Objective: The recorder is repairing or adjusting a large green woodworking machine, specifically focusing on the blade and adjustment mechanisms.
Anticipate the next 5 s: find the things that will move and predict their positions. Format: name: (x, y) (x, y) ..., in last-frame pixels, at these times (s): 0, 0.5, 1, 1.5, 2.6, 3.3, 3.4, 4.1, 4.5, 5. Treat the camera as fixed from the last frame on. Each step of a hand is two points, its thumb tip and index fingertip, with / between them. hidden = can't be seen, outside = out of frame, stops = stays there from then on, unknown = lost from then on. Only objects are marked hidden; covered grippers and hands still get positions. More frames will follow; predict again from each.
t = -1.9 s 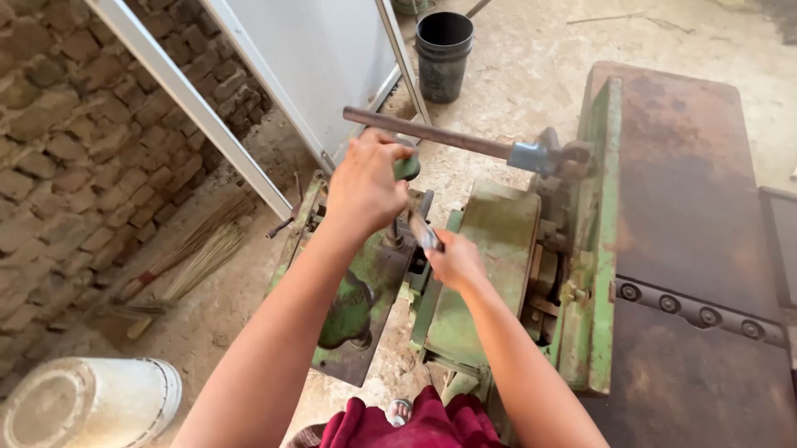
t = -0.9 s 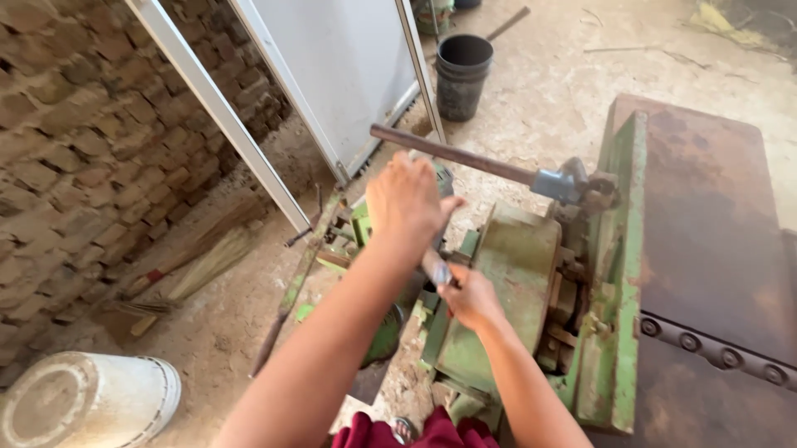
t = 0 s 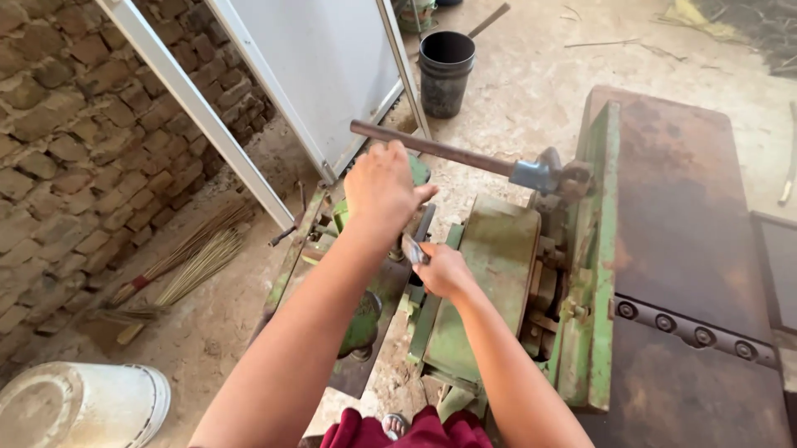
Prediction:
paintbrush with dark handle: (415, 251) (421, 267) (418, 257) (408, 258) (417, 249) (411, 254) (414, 263) (419, 245) (390, 286) (385, 287)
green scalloped clamp knob: (406, 172) (403, 174) (398, 183) (396, 184) (400, 177) (400, 179) (399, 180) (393, 181) (390, 184) (396, 185)
left hand: (434, 193)/(395, 160) (420, 205)/(401, 153) (419, 192)/(400, 132) (426, 198)/(388, 160) (421, 210)/(388, 160) (422, 204)/(428, 171) (431, 206)/(419, 157) (401, 212)/(421, 170) (399, 210)/(423, 174) (412, 213)/(430, 175)
right hand: (417, 266)/(416, 249) (426, 283)/(422, 265) (420, 273)/(419, 254) (411, 270)/(411, 255) (420, 268)/(416, 244) (411, 270)/(406, 251) (417, 279)/(411, 261) (422, 254)/(423, 248) (398, 284)/(410, 294) (389, 278)/(396, 296)

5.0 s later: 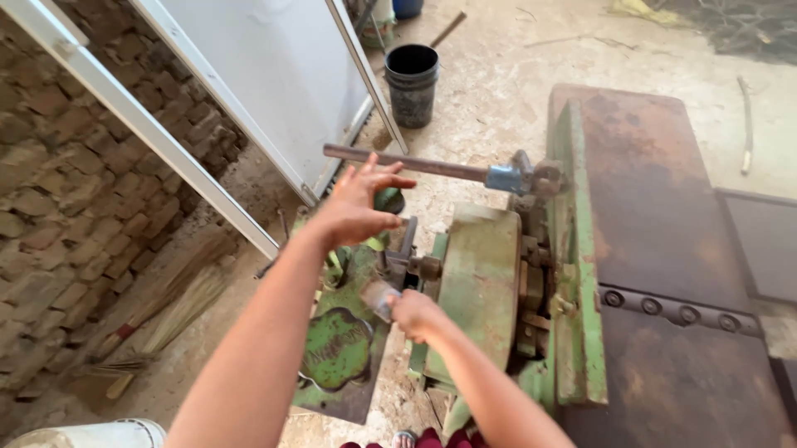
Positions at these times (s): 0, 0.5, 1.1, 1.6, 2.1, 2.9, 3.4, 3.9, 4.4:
paintbrush with dark handle: (386, 302) (430, 255) (413, 280) (391, 298) (424, 278) (389, 260) (341, 265) (323, 260) (327, 258)
green scalloped clamp knob: (385, 199) (387, 199) (390, 200) (387, 200) (388, 194) (371, 195) (367, 199) stops
left hand: (404, 226)/(418, 185) (398, 226)/(420, 182) (403, 230)/(423, 183) (401, 228)/(420, 182) (402, 224)/(421, 177) (416, 260)/(426, 235) (327, 244)/(337, 256) (305, 242)/(315, 252) (319, 241)/(326, 253)
right hand: (388, 293)/(398, 310) (435, 255)/(440, 268) (415, 280)/(431, 281) (393, 301)/(406, 323) (425, 276)/(424, 297) (418, 230)/(400, 234) (335, 213)/(342, 187) (333, 221)/(345, 202) (333, 224)/(336, 198)

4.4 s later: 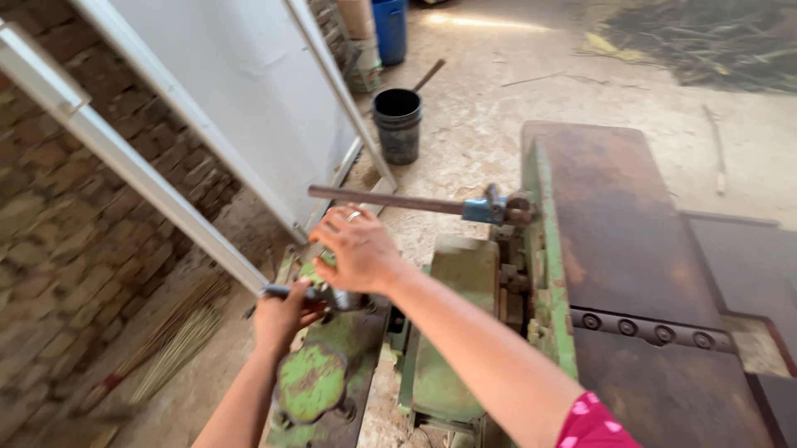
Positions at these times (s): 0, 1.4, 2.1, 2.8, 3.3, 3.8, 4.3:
paintbrush with dark handle: (311, 296) (304, 289) (318, 294) (310, 291) (326, 287) (322, 288) (332, 292)
left hand: (303, 280)/(310, 292) (304, 275)/(306, 284) (314, 273)/(315, 297) (304, 272)/(319, 284) (314, 270)/(320, 277) (314, 273)/(322, 282) (324, 277)/(331, 283)
right hand: (313, 263)/(316, 239) (320, 265)/(307, 223) (311, 266)/(309, 240) (340, 259)/(311, 222) (331, 266)/(313, 237) (320, 265)/(311, 229) (319, 255)/(323, 218)

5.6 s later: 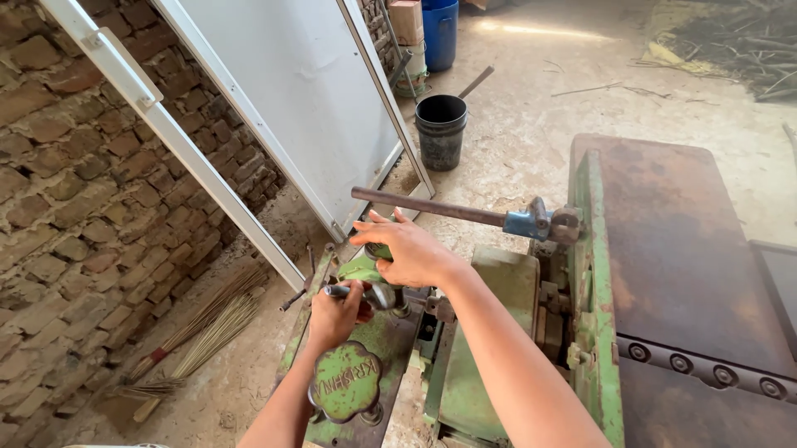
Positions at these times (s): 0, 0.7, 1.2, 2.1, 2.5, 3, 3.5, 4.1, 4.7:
paintbrush with dark handle: (367, 294) (363, 289) (360, 295) (367, 289) (358, 297) (363, 292) (362, 297) (365, 282) (466, 306)
left hand: (359, 282)/(369, 289) (353, 278)/(360, 284) (359, 282)/(367, 293) (366, 277)/(363, 287) (352, 273)/(357, 292) (362, 278)/(358, 294) (356, 280)/(348, 292) (368, 270)/(364, 284) (439, 307)/(446, 307)
right hand: (383, 265)/(352, 242) (349, 266)/(371, 208) (360, 270)/(384, 217) (385, 267)/(355, 233) (359, 258)/(354, 235) (362, 258)/(358, 237) (363, 260)/(358, 238) (369, 246)/(353, 239) (446, 280)/(434, 289)

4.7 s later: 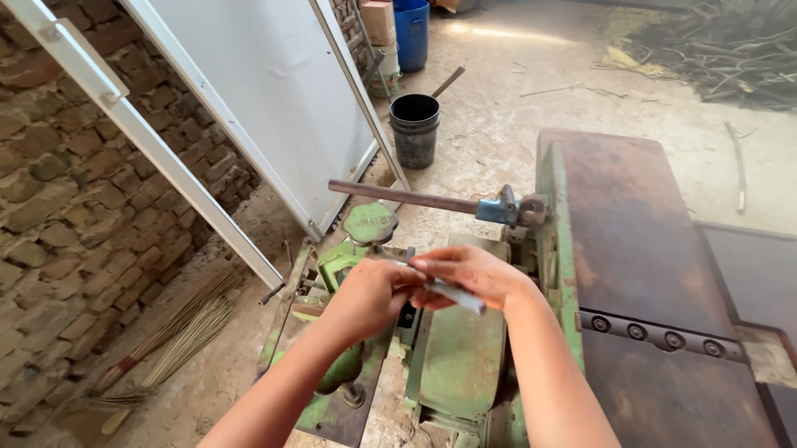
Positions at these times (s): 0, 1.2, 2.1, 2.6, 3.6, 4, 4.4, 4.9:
paintbrush with dark handle: (440, 287) (376, 346) (404, 318) (400, 302) (400, 329) (406, 323) (401, 316) (410, 309)
left hand: (413, 290)/(421, 290) (403, 246)/(379, 208) (403, 244)/(384, 208) (393, 239)/(372, 199) (395, 242)/(346, 185) (400, 238)/(351, 184) (398, 234)/(356, 185) (400, 234)/(359, 188)
right hand: (420, 263)/(410, 273) (374, 355)/(373, 345) (392, 332)/(399, 315) (400, 317)/(399, 295) (390, 345)/(386, 333) (397, 333)/(392, 329) (396, 329)/(396, 329) (410, 305)/(416, 317)

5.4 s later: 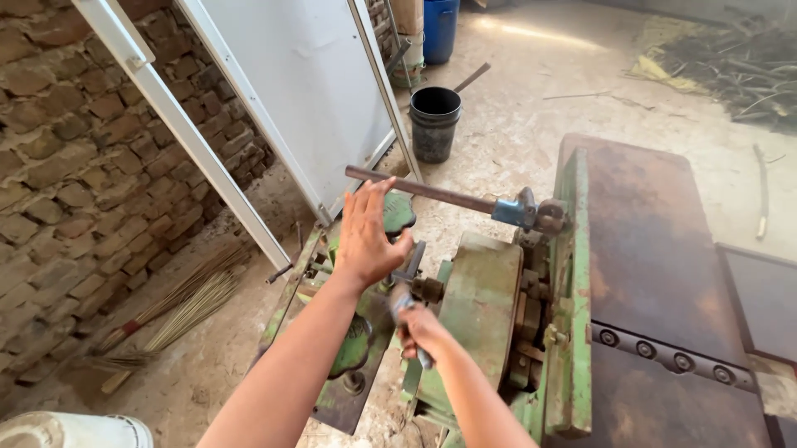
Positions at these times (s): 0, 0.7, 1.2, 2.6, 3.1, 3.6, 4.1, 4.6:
paintbrush with dark handle: (405, 307) (418, 305) (403, 314) (422, 304) (422, 302) (427, 302) (396, 250) (340, 231)
left hand: (407, 228)/(392, 175) (415, 234)/(389, 184) (412, 236)/(389, 191) (401, 220)/(416, 198) (422, 234)/(389, 195) (411, 219)/(400, 197) (394, 269)/(409, 236) (348, 238)/(350, 223)
right hand: (404, 314)/(408, 314) (421, 299)/(416, 303) (406, 311)/(407, 312) (416, 309)/(419, 314) (419, 306)/(420, 311) (432, 320)/(433, 297) (427, 237)/(394, 254) (376, 257)/(384, 232)

